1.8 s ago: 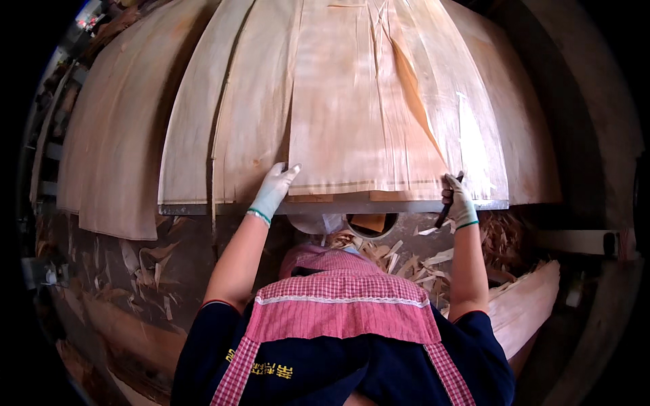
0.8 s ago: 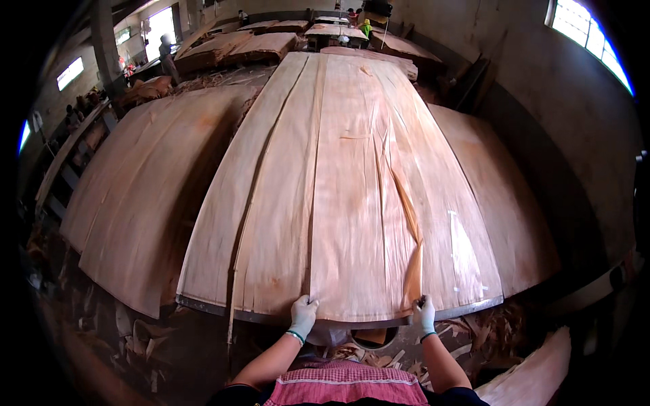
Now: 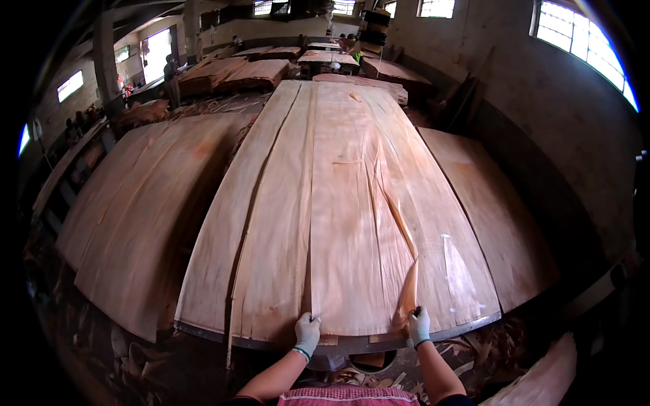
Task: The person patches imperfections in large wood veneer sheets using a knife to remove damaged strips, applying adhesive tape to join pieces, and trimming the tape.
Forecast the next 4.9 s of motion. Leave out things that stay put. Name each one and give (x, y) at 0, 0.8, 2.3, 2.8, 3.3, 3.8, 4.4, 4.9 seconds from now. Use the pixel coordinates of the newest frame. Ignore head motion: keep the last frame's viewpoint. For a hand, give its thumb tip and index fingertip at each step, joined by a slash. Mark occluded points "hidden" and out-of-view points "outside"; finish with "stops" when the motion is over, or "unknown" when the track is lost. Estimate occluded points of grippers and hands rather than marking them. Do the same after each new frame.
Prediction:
large cracked wood veneer sheet: (353, 191) (354, 239) (379, 159) stops
dark utility knife: (416, 314) (430, 340) (415, 386) (341, 379) (253, 351) (178, 308) (167, 207) (208, 147)
long bamboo stick: (257, 188) (257, 188) (311, 204) (257, 260) (375, 138) stops
left hand: (319, 317)/(317, 320) (304, 323)/(301, 319) (322, 275)/(320, 282) (347, 362)/(351, 360) (195, 387)/(201, 389) (138, 349)/(141, 351) (132, 300)/(131, 300) (169, 205)/(168, 206)
right hand: (412, 311)/(416, 310) (431, 314)/(430, 316) (408, 380)/(404, 388) (379, 401)/(382, 398) (273, 380)/(268, 375) (173, 311)/(178, 313) (164, 210)/(166, 215) (205, 147)/(205, 151)

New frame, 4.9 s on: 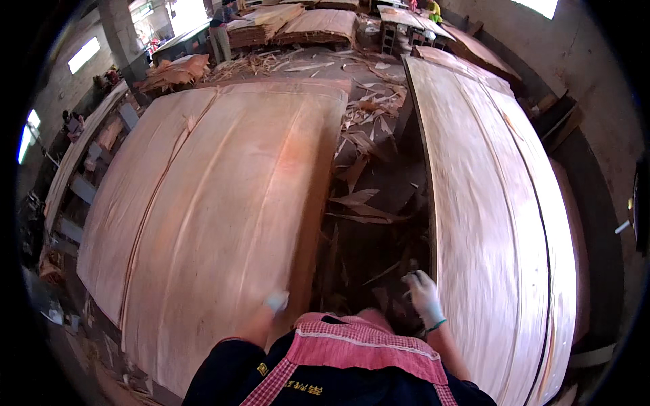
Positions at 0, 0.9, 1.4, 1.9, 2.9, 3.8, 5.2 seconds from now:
dark utility knife: (415, 272) (494, 159) (496, 126) (472, 86) (495, 145) (513, 197) (509, 391)
left hand: (289, 298)/(286, 297) (449, 112)/(449, 113) (475, 95)/(475, 94) (466, 84)/(468, 82) (476, 104)/(481, 103) (511, 185)/(519, 183) (525, 333)/(531, 330)
right hand: (411, 275)/(408, 278) (493, 157)/(489, 163) (496, 124)/(496, 129) (472, 86)/(473, 90) (495, 144)/(495, 147) (515, 198)/(514, 200) (508, 395)/(507, 395)

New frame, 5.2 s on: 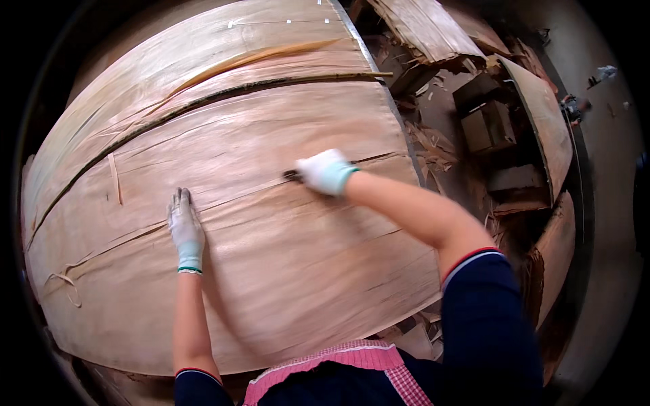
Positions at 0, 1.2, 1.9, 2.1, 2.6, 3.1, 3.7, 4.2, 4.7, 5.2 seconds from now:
dark utility knife: (300, 175) (254, 171) (256, 182) (290, 205) (221, 200) hidden (44, 114) (53, 144) (159, 285) (44, 287)
long thin veneer strip: (239, 198) (239, 198) (151, 221) (102, 280) (221, 388) (225, 372) (132, 399) hidden hidden hidden
left hand: (191, 206)/(185, 190) (192, 200)/(183, 186) (139, 231)/(136, 225) (119, 318)/(115, 315) outside (205, 382)/(214, 385) (107, 400)/(102, 399) unknown
right hand: (306, 177)/(307, 173) (258, 180)/(253, 168) (246, 185)/(248, 177) (279, 204)/(281, 205) (212, 203)/(211, 197) unknown

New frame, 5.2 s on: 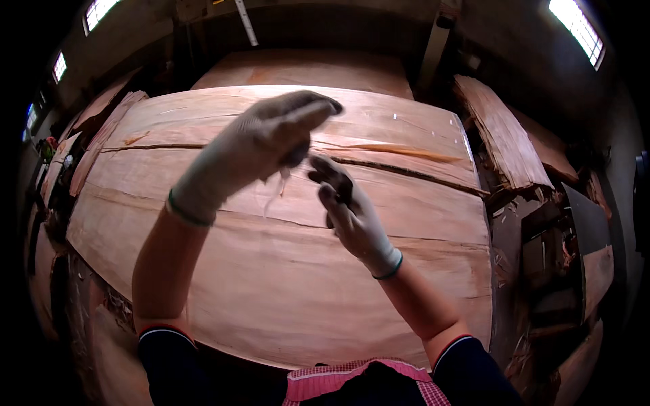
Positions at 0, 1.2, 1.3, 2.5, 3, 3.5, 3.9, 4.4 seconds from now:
dark utility knife: (343, 190) (396, 286) (396, 286) (488, 258) (559, 272) (529, 282) (486, 292) (393, 302)
curled thin veneer strip: (189, 241) (189, 241) (189, 241) (189, 241) (189, 241) (189, 241) (173, 251) (230, 399)
white perforated tape strip: (281, 183) (394, 266) (395, 266) (465, 276) (522, 267) (517, 307) hidden hidden
left hand: (333, 112)/(338, 111) (382, 228)/(380, 222) (381, 229)/(379, 222) (480, 260)/(486, 247) (418, 242)/(419, 230) (242, 255)/(220, 246) (189, 322)/(188, 323) outside
right hand: (321, 193)/(315, 177) (388, 272)/(388, 276) (388, 272)/(388, 276) (483, 252)/(482, 253) (555, 264)/(556, 260) (569, 283)/(567, 280) (522, 270)/(529, 257) (381, 284)/(383, 269)

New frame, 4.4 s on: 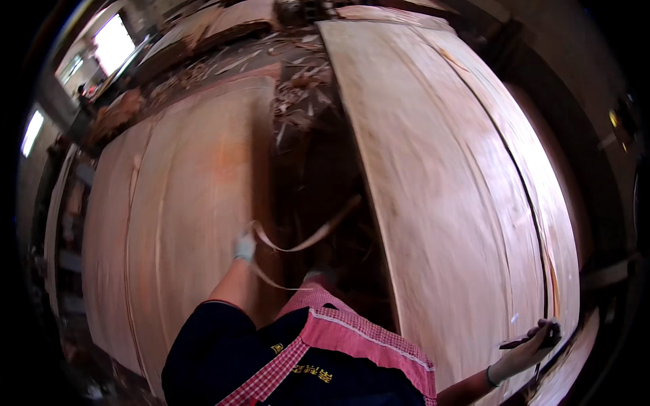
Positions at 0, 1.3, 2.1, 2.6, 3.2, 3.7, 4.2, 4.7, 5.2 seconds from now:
dark utility knife: (528, 338) (338, 21) (361, 38) (370, 34) (388, 46) (385, 35) (387, 43) (376, 30) (384, 59)
white perforated tape strip: hidden (331, 17) (362, 34) (372, 32) (386, 45) (386, 32) (376, 42) (378, 28) (390, 59)
left hand: (249, 230)/(251, 232) (328, 14)/(330, 13) (369, 29)/(368, 29) (378, 30)/(381, 28) (399, 45)/(405, 43) (384, 29)/(387, 30) (380, 38)/(389, 38) (376, 24)/(381, 29) (399, 59)/(400, 59)
right hand: (544, 322)/(545, 319) (332, 20)/(335, 21) (358, 37)/(357, 39) (371, 33)/(370, 34) (386, 44)/(386, 46) (385, 31)/(384, 33) (387, 41)/(388, 44) (375, 29)/(376, 30) (384, 57)/(383, 59)

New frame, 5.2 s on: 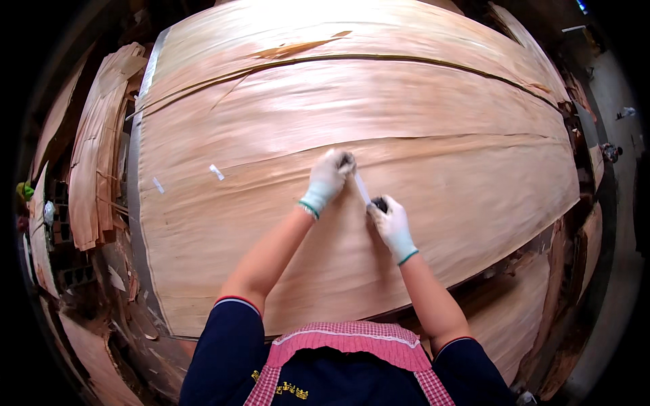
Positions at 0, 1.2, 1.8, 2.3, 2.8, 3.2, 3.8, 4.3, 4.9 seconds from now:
dark utility knife: (380, 206) (464, 141) (508, 140) (523, 138) (532, 193) (521, 137) (524, 138) (521, 256) (561, 259)
white perforated tape strip: (362, 188) (474, 139) (511, 138) (523, 139) (538, 183) (522, 137) stops
left hand: (351, 165)/(348, 162) (458, 149)/(460, 132) (498, 139)/(503, 131) (498, 140)/(503, 137) (498, 138)/(501, 133) (500, 142)/(500, 135) (499, 145)/(500, 134) (507, 166)/(516, 155) (564, 247)/(561, 241)
right hand: (369, 204)/(370, 207) (461, 137)/(462, 142) (502, 138)/(501, 142) (512, 134)/(513, 138) (531, 181)/(530, 183) (515, 132)/(515, 134) (513, 135)/(515, 140) (518, 249)/(515, 248) (561, 251)/(561, 247)

